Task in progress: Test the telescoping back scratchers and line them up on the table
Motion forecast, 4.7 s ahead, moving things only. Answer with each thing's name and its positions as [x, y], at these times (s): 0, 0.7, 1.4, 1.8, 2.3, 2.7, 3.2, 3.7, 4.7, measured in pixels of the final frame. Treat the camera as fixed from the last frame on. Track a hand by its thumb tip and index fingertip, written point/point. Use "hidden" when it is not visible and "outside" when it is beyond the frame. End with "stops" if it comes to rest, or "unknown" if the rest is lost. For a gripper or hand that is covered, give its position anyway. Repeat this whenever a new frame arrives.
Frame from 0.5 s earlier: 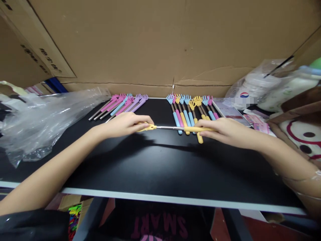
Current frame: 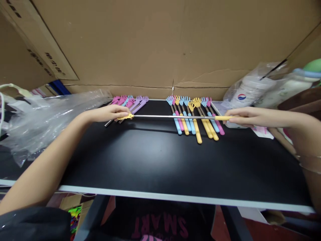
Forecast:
yellow telescoping back scratcher: [177, 117] [175, 137] [174, 124] [177, 119] [177, 111] [179, 112] [173, 129] [175, 128] [168, 139]
left hand: [130, 117]/[128, 121] [158, 132]/[156, 136] [141, 121]/[138, 128] [129, 117]/[126, 124] [131, 105]/[131, 107] [127, 98]/[130, 93] [149, 110]/[158, 102] [157, 122]/[159, 109] [148, 113]/[151, 117]
right hand: [231, 122]/[223, 124] [188, 143]/[186, 140] [216, 129]/[214, 134] [233, 123]/[225, 127] [224, 102]/[221, 104] [234, 98]/[232, 99] [191, 128]/[188, 117] [187, 138]/[177, 130] [184, 177]/[171, 152]

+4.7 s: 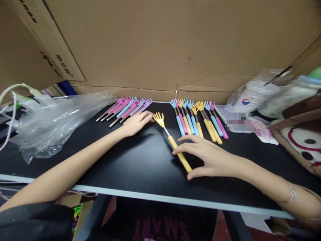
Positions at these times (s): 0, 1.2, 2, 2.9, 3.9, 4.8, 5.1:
yellow telescoping back scratcher: [172, 142] [171, 118] stops
purple back scratcher with metal shaft: [142, 107] [142, 107] [141, 108] [155, 137] [165, 148] [158, 137] [155, 131]
purple handle sleeve: [143, 108] [143, 108] [143, 109] [162, 126] [177, 137] [181, 136] [191, 116]
left hand: [153, 115]/[154, 119] [150, 127]/[152, 120] [137, 116]/[140, 110] [156, 131]/[160, 131] [166, 148]/[164, 143] [161, 139]/[162, 136] [160, 133]/[163, 131]
right hand: [187, 180]/[175, 154] [169, 135]/[170, 123] [182, 143]/[184, 143] [184, 143]/[184, 143] [182, 144]/[185, 143] [191, 136]/[185, 131] [199, 119]/[189, 117]

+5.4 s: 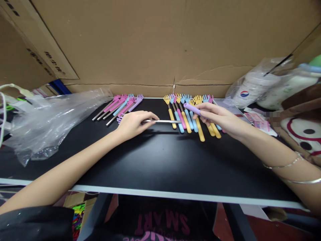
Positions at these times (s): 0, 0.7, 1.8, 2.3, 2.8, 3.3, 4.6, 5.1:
purple back scratcher with metal shaft: [150, 121] [150, 118] [150, 118] [151, 121] [155, 125] stops
purple handle sleeve: [193, 109] [196, 117] [192, 121] [193, 125] [193, 122] [193, 121] [190, 126] [189, 125]
left hand: [154, 122]/[157, 121] [154, 119]/[155, 116] [152, 119]/[160, 114] [154, 122]/[158, 118] [156, 126]/[160, 124] [157, 125]/[161, 124] [158, 129]/[161, 128] [160, 128]/[162, 127]
right hand: [198, 111]/[192, 112] [192, 117]/[190, 116] [192, 118]/[194, 126] [191, 121]/[194, 131] [192, 123]/[194, 123] [191, 124]/[192, 122] [187, 126]/[191, 128] [186, 127]/[190, 124]

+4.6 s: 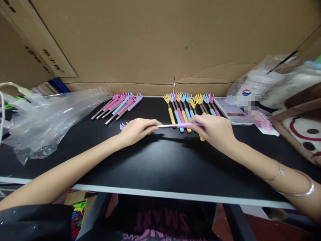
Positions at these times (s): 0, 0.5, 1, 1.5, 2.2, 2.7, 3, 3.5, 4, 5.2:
purple back scratcher with metal shaft: [157, 127] [157, 124] [154, 123] [157, 127] [158, 126] [155, 125] [156, 120] [156, 119] [157, 122] [161, 129]
purple handle sleeve: [190, 125] [190, 124] [188, 130] [188, 127] [188, 126] [186, 130] [189, 124] [196, 120] [194, 123] [191, 128]
left hand: [157, 128]/[160, 127] [160, 127]/[162, 126] [158, 125]/[166, 120] [160, 129]/[164, 126] [161, 128]/[166, 124] [158, 127]/[165, 121] [156, 122]/[165, 115] [151, 120]/[148, 119] [153, 124]/[155, 120] [158, 130]/[163, 127]
right hand: [187, 125]/[191, 127] [186, 126]/[190, 123] [185, 127]/[186, 133] [186, 127]/[187, 126] [186, 126]/[185, 123] [183, 132]/[180, 131] [187, 126]/[188, 126] [193, 122]/[195, 122] [190, 126]/[194, 124] [186, 130]/[188, 126]

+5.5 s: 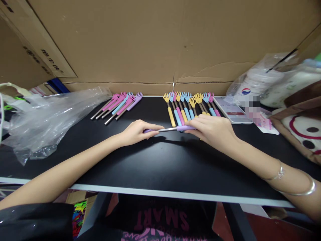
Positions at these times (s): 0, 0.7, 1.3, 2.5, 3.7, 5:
purple back scratcher with metal shaft: [161, 131] [160, 128] [162, 130] [166, 138] [159, 121] [160, 124]
purple handle sleeve: [190, 128] [188, 130] [188, 131] [190, 140] [186, 121] [185, 125]
left hand: [158, 133]/[163, 129] [157, 129]/[163, 125] [159, 130]/[164, 126] [162, 138]/[168, 136] [154, 122]/[155, 118] [156, 126]/[157, 123]
right hand: [185, 130]/[187, 126] [184, 131]/[184, 133] [183, 132]/[186, 132] [185, 143]/[191, 140] [189, 123]/[191, 121] [187, 126]/[187, 132]

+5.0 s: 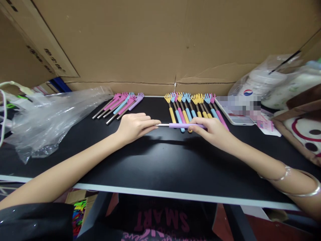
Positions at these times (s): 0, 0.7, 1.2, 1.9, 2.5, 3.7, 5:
purple back scratcher with metal shaft: [161, 125] [164, 128] [163, 127] [162, 128] [163, 127] [171, 114] [175, 129]
purple handle sleeve: [187, 126] [188, 125] [186, 126] [183, 130] [185, 129] [193, 116] [198, 130]
left hand: [158, 126]/[158, 123] [161, 131]/[163, 130] [160, 129]/[159, 126] [161, 129]/[160, 125] [161, 129]/[160, 126] [152, 117]/[153, 108] [158, 133]/[156, 124]
right hand: [188, 127]/[189, 133] [191, 127]/[192, 122] [188, 128]/[188, 128] [186, 130]/[188, 138] [187, 129]/[188, 132] [195, 118]/[196, 118] [202, 134]/[204, 129]

